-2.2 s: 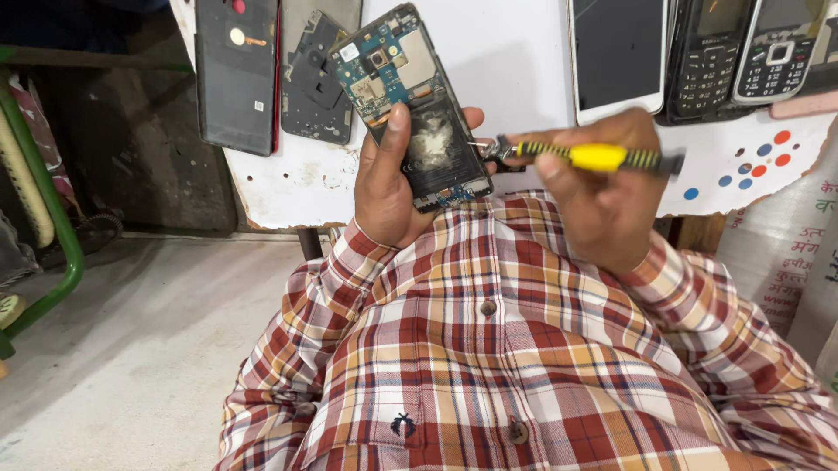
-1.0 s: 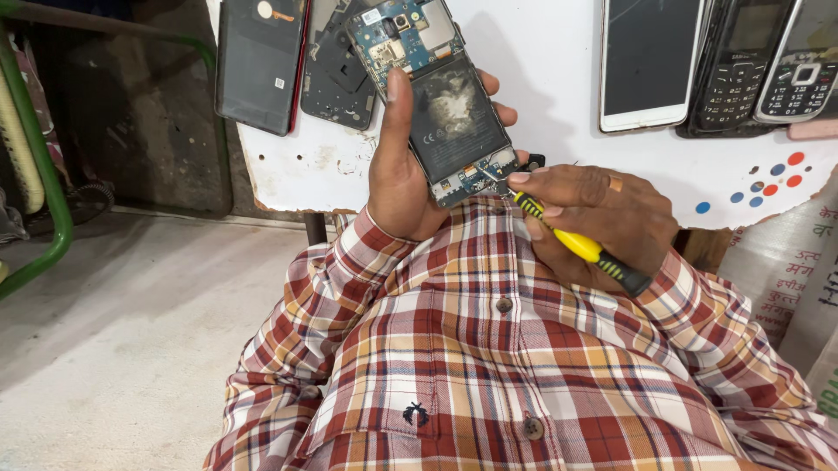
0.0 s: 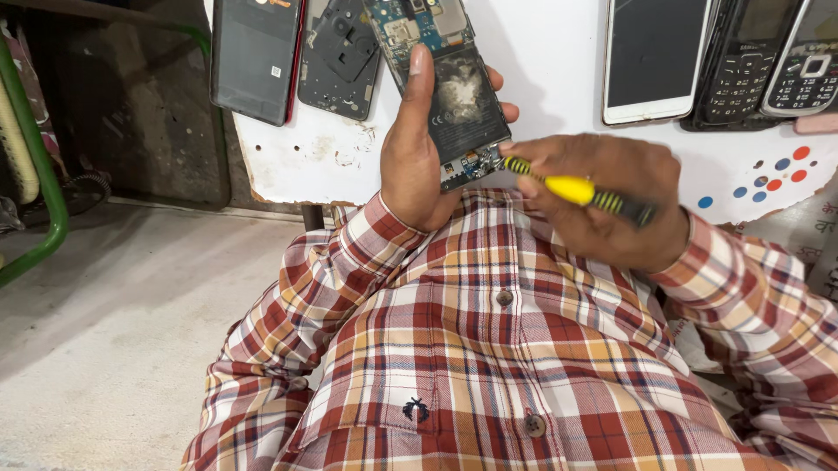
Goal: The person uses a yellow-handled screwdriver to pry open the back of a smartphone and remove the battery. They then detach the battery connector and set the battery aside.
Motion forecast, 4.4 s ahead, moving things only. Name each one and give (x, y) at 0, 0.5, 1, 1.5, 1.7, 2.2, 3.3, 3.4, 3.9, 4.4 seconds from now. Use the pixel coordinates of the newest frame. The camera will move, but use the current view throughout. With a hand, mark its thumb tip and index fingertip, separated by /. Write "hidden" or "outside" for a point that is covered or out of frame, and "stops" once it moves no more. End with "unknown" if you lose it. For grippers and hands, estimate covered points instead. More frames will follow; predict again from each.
opened smartphone with exposed circuit board: (439, 81) (449, 82) (417, 74) (390, 69) (401, 56) (446, 44) (419, 69) (414, 68) (426, 66) (442, 85)
yellow-handled screwdriver: (566, 188) (510, 209) (625, 191) (534, 86) (510, 110) stops
black phone battery with white patch: (462, 103) (466, 100) (439, 93) (413, 106) (427, 97) (480, 116) (596, 107) (595, 106) (601, 113) (585, 85)
left hand: (410, 59)/(480, 69) (393, 56)/(480, 61) (381, 58)/(452, 45) (325, 75)/(422, 41) (347, 74)/(434, 43) (416, 115)/(477, 47) (363, 65)/(452, 29) (375, 64)/(449, 30) (428, 77)/(461, 43) (457, 102)/(471, 72)
right hand: (525, 191)/(530, 171) (503, 206)/(512, 205) (573, 184)/(584, 163) (543, 114)/(547, 55) (517, 114)/(543, 47) (493, 144)/(512, 103) (626, 134)/(616, 132) (623, 136)/(619, 137) (635, 130)/(660, 112) (578, 119)/(628, 29)

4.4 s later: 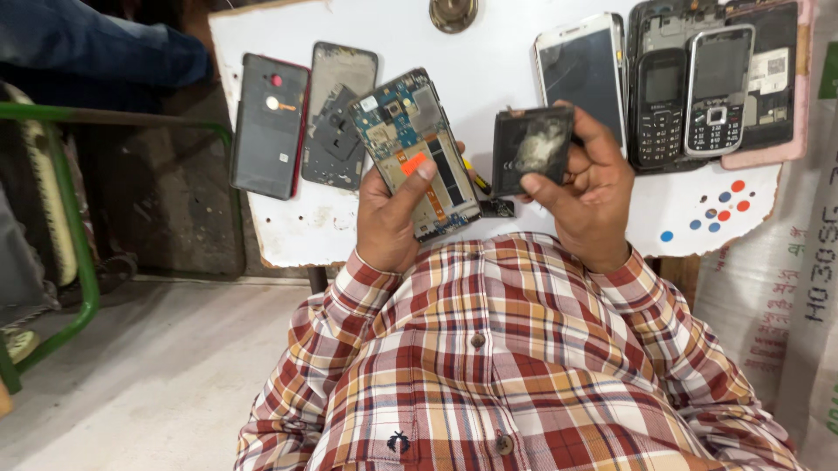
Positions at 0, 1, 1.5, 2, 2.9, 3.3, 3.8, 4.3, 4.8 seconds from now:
opened smartphone with exposed circuit board: (415, 157) (410, 185) (423, 168) outside outside outside (399, 1) (372, 57) (444, 130)
black phone battery with white patch: (532, 150) (498, 162) (500, 153) (545, 181) (514, 219) (521, 215) (523, 207) (614, 156) (599, 141)
left hand: (427, 170)/(439, 145) (417, 185)/(368, 121) (430, 171)/(435, 141) outside outside outside outside (332, 14)/outside (446, 145)/(387, 99)
right hand: (529, 178)/(559, 106) (501, 175)/(515, 111) (503, 174)/(531, 100) (547, 205)/(581, 139) (522, 242)/(524, 189) (527, 234)/(534, 178) (535, 231)/(549, 155) (609, 177)/(684, 105) (597, 163)/(670, 107)

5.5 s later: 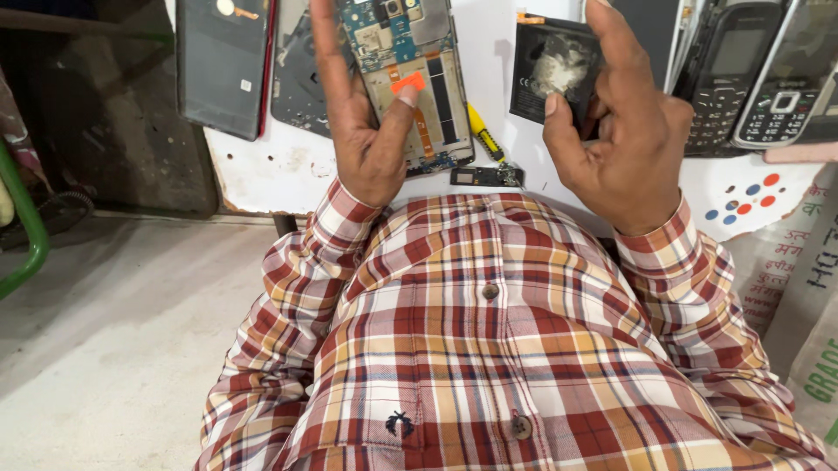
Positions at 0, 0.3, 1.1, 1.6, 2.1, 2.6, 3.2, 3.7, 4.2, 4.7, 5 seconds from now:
opened smartphone with exposed circuit board: (409, 76) (403, 84) (390, 93) (394, 83) (400, 87) (403, 96) (392, 86) (388, 90) (356, 68) (364, 78) (418, 96)
yellow-handled screwdriver: (481, 128) (481, 128) (481, 128) (481, 128) (481, 128) (481, 128) (481, 128) (481, 128) (481, 128) (572, 102) (622, 87)
black phone battery with white patch: (554, 71) (510, 55) stops
left hand: (405, 94)/(323, 15) (401, 87)/(342, 16) (375, 75)/(376, 22) (375, 74)/(402, 51) (352, 78)/(410, 57) (357, 83)/(417, 73) (358, 70)/(405, 53) (354, 80)/(394, 88) (308, 68)/(337, 27) (334, 66)/(327, 19) (402, 90)/(364, 21)
right hand: (556, 100)/(605, 12) (527, 95)/(555, 43) (450, 167)/(448, 95) (459, 141)/(467, 66) (473, 125)/(475, 63) (477, 132)/(480, 73) (477, 127)/(485, 75) (485, 122)/(505, 73) (478, 137)/(496, 109) (550, 120)/(571, 95) (606, 97)/(639, 67)

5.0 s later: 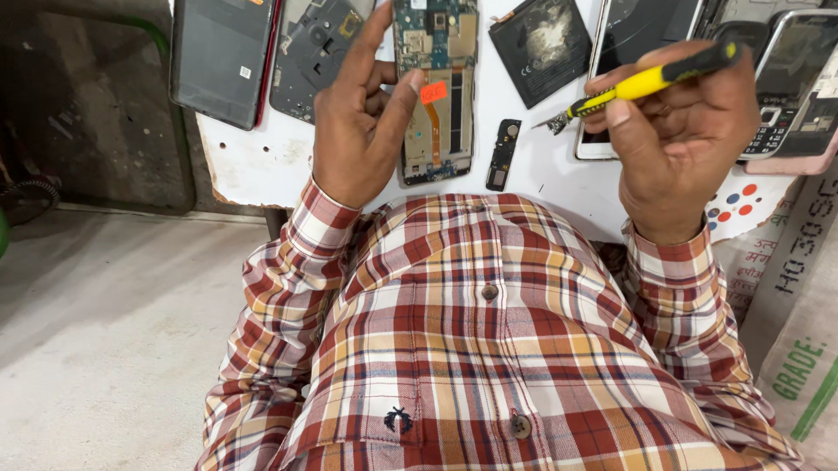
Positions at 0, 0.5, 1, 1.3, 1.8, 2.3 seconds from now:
opened smartphone with exposed circuit board: (436, 86) (445, 89) (450, 112) (451, 93) stops
yellow-handled screwdriver: (636, 86) (697, 85) (703, 89) (720, 81) (598, 90) (528, 49)
small black speaker module: (503, 154) (503, 154) (522, 145) stops
left hand: (413, 81)/(378, 10) (473, 146)/(468, 124) (508, 184)/(522, 124) (437, 190)/(439, 148) (425, 164)/(420, 127) (423, 157)/(426, 123)
right hand: (618, 96)/(651, 68) (669, 107)/(781, 45) (677, 110)/(806, 63) (682, 107)/outside (605, 103)/(738, 50) (578, 47)/outside

